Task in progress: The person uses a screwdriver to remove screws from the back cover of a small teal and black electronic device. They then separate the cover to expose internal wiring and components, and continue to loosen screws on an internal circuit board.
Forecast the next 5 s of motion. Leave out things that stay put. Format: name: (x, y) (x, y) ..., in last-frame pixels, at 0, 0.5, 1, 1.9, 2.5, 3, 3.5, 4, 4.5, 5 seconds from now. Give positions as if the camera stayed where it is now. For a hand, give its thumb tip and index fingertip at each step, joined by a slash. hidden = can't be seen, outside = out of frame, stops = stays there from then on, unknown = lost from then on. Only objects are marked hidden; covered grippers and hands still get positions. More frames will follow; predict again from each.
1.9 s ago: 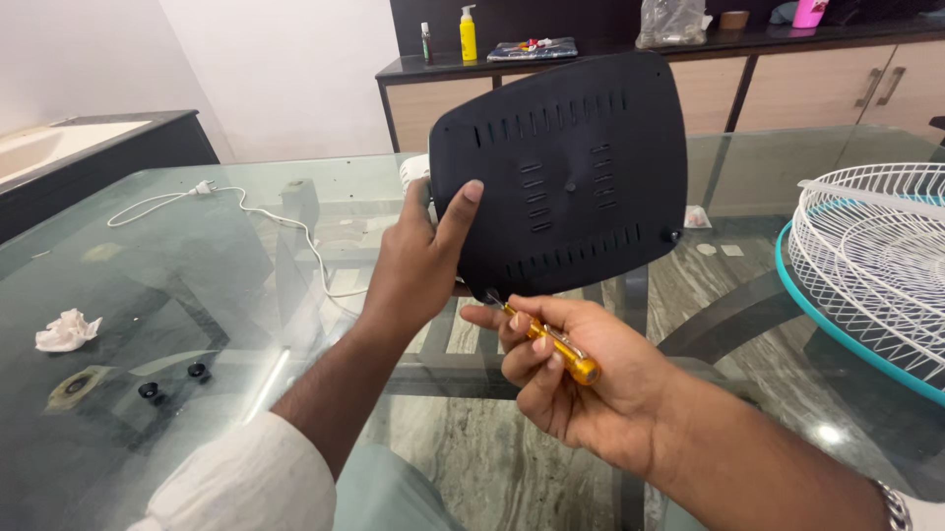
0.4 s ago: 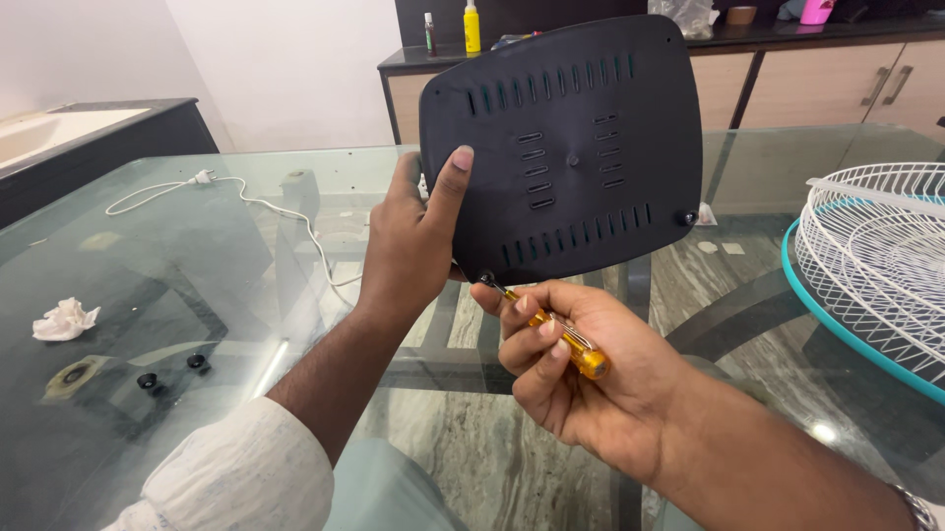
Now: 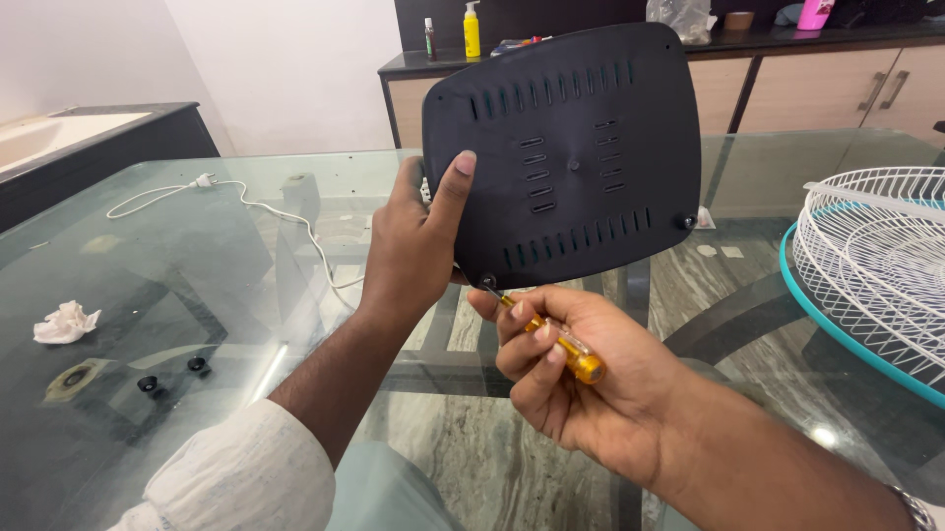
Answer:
teal and black table fan base: (567, 158) (567, 160) (568, 178) (572, 193) (572, 183) (570, 183) (569, 178) (566, 175) (563, 168) (560, 162)
yellow-handled screwdriver: (554, 335) (548, 344) (546, 359) (542, 358) (556, 366) (554, 366) (537, 358) (555, 348) (578, 289) (562, 323)
black rubber foot with screw: (487, 282) (486, 283) (490, 296) (494, 303) (493, 297) (492, 296) (491, 294) (490, 290) (485, 285) (485, 279)
left hand: (466, 154)/(458, 177) (465, 158)/(455, 180) (477, 187)/(457, 186) (485, 194)/(460, 191) (483, 187)/(460, 191) (479, 186)/(457, 190) (477, 181)/(457, 190) (473, 178)/(455, 184) (467, 169)/(448, 181) (464, 163)/(450, 179)
right hand: (513, 305)/(477, 301) (510, 296)/(482, 306) (510, 315)/(485, 322) (519, 318)/(497, 317) (517, 315)/(471, 314) (519, 312)/(473, 312) (518, 309)/(475, 308) (532, 309)/(492, 307) (560, 259)/(525, 263) (537, 290)/(515, 296)

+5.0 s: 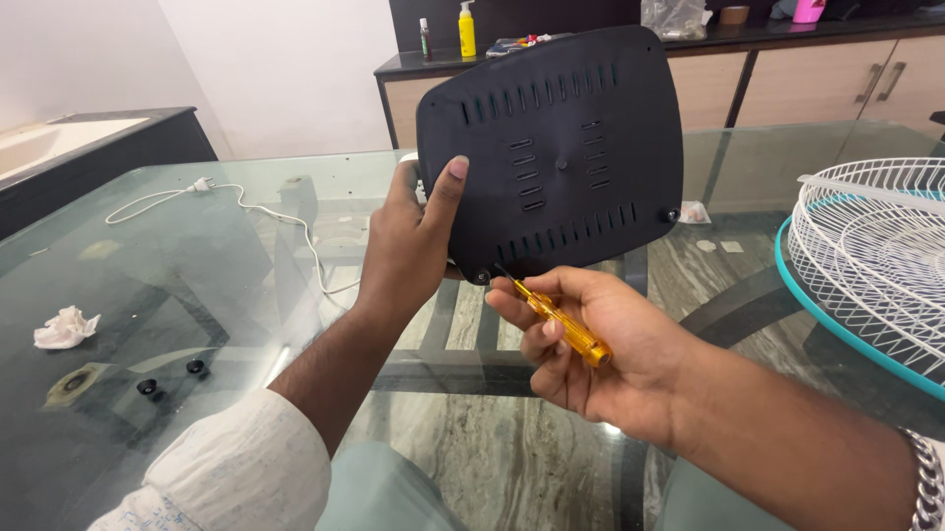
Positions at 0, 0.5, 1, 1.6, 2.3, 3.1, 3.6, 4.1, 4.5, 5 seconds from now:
yellow-handled screwdriver: (558, 317) (544, 339) (540, 334) (536, 348) (541, 335) (511, 345) (537, 345) stops
right hand: (532, 285)/(510, 292) (524, 304)/(494, 313) (519, 296)/(489, 308) (501, 295)/(489, 319) (532, 308)/(504, 300) (491, 303)/(519, 312) (514, 297)/(487, 320) (522, 303)/(479, 323) (521, 301)/(475, 321) (514, 296)/(473, 317)

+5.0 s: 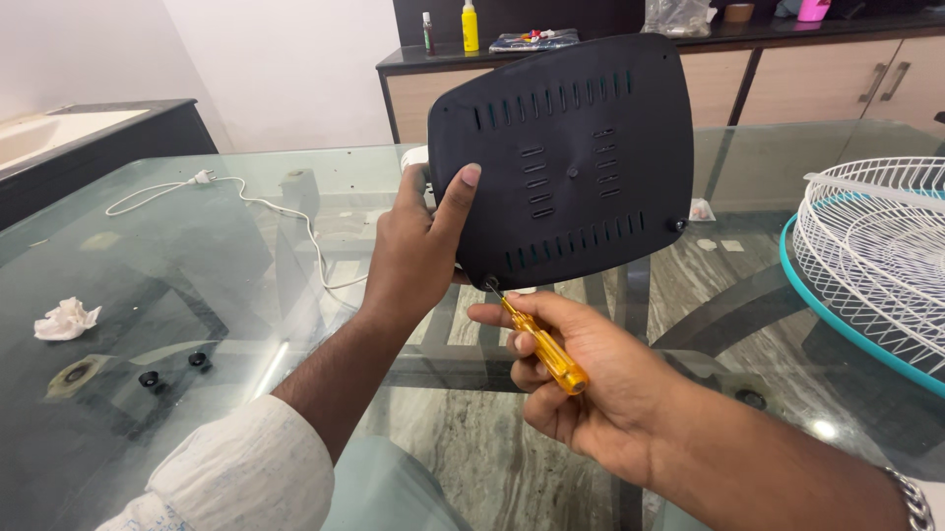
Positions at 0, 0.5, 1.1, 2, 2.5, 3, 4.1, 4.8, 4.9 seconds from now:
teal and black table fan base: (565, 164) (564, 166) (565, 168) (569, 182) (592, 175) (610, 153) (609, 145) (533, 233) (515, 264)
yellow-handled screwdriver: (543, 344) (540, 353) (540, 353) (556, 334) (622, 359) (591, 275) hidden (740, 125) (718, 144)
black rubber foot with screw: (490, 282) (489, 284) (488, 286) (494, 297) (540, 296) (576, 270) (571, 265) (445, 340) (415, 361)
left hand: (471, 170)/(453, 179) (469, 172)/(453, 180) (471, 172)/(453, 179) (480, 190)/(456, 191) (517, 193)/(482, 190) (545, 171)/(511, 178) (539, 163)/(505, 175) (430, 246)/(424, 233) (413, 266)/(417, 250)
right hand: (517, 297)/(475, 317) (514, 302)/(486, 323) (509, 307)/(483, 326) (519, 300)/(490, 318) (548, 319)/(553, 341) (598, 280)/(594, 278) (617, 305)/(591, 295) (700, 145)/(733, 165) (645, 178)/(704, 165)

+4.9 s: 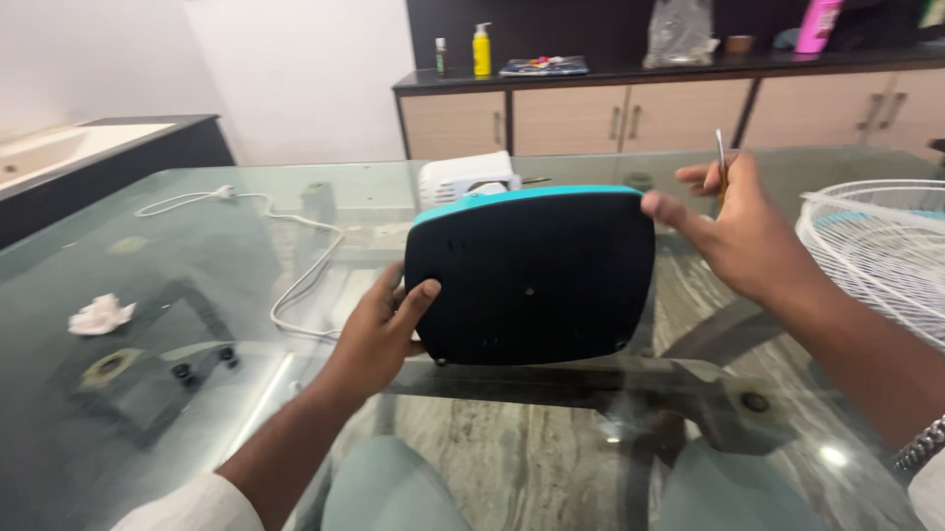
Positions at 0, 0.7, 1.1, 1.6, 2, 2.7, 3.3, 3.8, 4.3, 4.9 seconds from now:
teal and black table fan base: (530, 276) (515, 286) (516, 284) (519, 282) (520, 283) (528, 285) (533, 292) (543, 287) (537, 269) (529, 244)
yellow-handled screwdriver: (723, 168) (640, 230) (644, 232) hidden hidden (679, 219) (714, 208) (674, 290) (654, 306) (662, 294)
black rubber foot with screw: (440, 361) (427, 374) (420, 376) (244, 380) (199, 381) (207, 385) (216, 390) stops
left hand: (434, 275)/(436, 261) (454, 373)/(410, 368) (435, 380)/(412, 364) (250, 391)/(247, 374) (203, 382)/(194, 369) (397, 205)/(364, 178) (473, 227)/(467, 213) (466, 246)/(442, 227) (462, 272)/(417, 319) (487, 306)/(472, 281)
right hand: (654, 199)/(710, 188) (575, 288)/(609, 232) (576, 284)/(610, 238) (581, 283)/(611, 243) (583, 283)/(615, 242) (719, 160)/(685, 189) (661, 203)/(694, 203) (619, 311)/(646, 267) (607, 307)/(620, 286) (634, 269)/(625, 279)

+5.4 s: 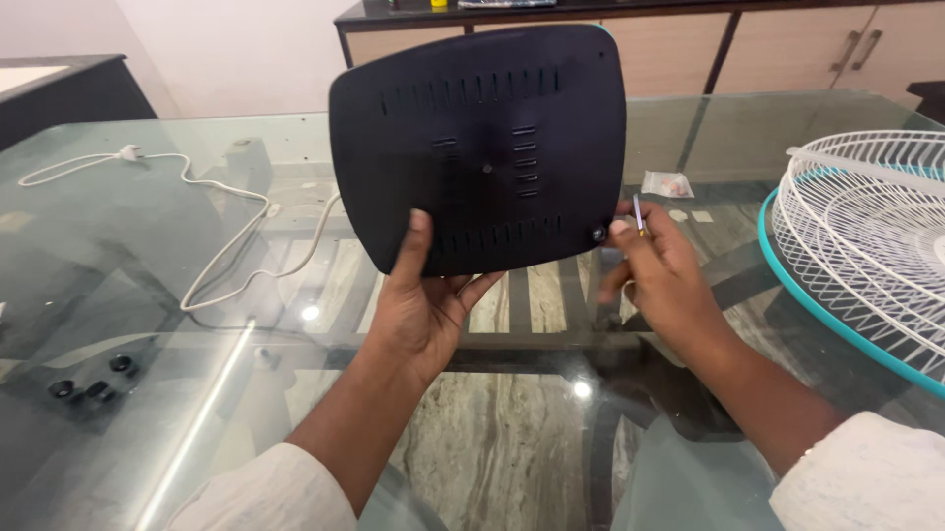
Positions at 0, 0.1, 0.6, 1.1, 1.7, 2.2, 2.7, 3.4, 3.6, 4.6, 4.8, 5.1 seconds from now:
yellow-handled screwdriver: (642, 230) (649, 225) (630, 272) (682, 262) (659, 275) (661, 271) (650, 281) (645, 286) (646, 284) (636, 296) (632, 299) (646, 298)
left hand: (429, 215)/(458, 211) (456, 225)/(468, 216) (448, 222)/(455, 218) (461, 231)/(444, 210) (464, 235)/(442, 212) (468, 236)/(445, 213) (471, 237)/(448, 213) stops
right hand: (623, 227)/(607, 217) (652, 230)/(618, 214) (635, 241)/(612, 243) (644, 244)/(617, 242) (624, 248)/(630, 248) (626, 241)/(630, 245) (595, 242)/(607, 268) (608, 256)/(621, 249) (610, 254)/(621, 249) (579, 247)/(601, 289) (570, 264)/(594, 284) (583, 281)/(612, 278)

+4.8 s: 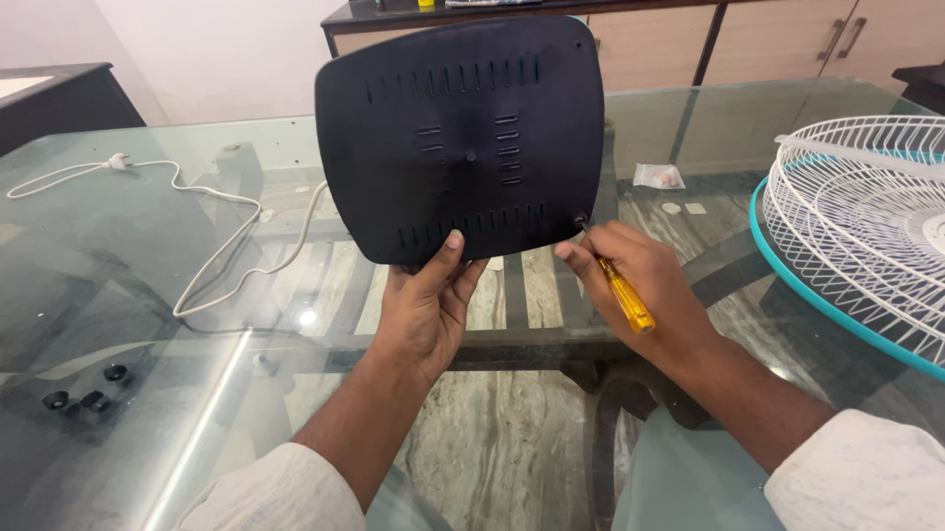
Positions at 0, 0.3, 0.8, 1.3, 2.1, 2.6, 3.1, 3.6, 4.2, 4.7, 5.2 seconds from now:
teal and black table fan base: (464, 143) (469, 143) (468, 144) (461, 140) (443, 139) (445, 136) (457, 137) stops
yellow-handled screwdriver: (622, 286) (635, 285) (640, 258) (625, 270) (614, 288) (614, 280) (621, 272) (595, 229) (638, 269) (632, 270) (624, 277)
left hand: (461, 235)/(440, 213) (461, 235)/(443, 213) (463, 235)/(443, 209) (459, 232)/(435, 207) (449, 238)/(418, 216) (452, 236)/(421, 214) (458, 236)/(428, 212) (468, 236)/(439, 216) stops
right hand: (559, 254)/(584, 273) (572, 270)/(601, 267) (591, 270)/(575, 248) (625, 239)/(594, 211) (601, 249)/(574, 250) (591, 240)/(570, 244) (595, 227)/(564, 230) (585, 228)/(564, 234) (611, 234)/(590, 243) (602, 238)/(580, 243) (607, 245)/(565, 251)

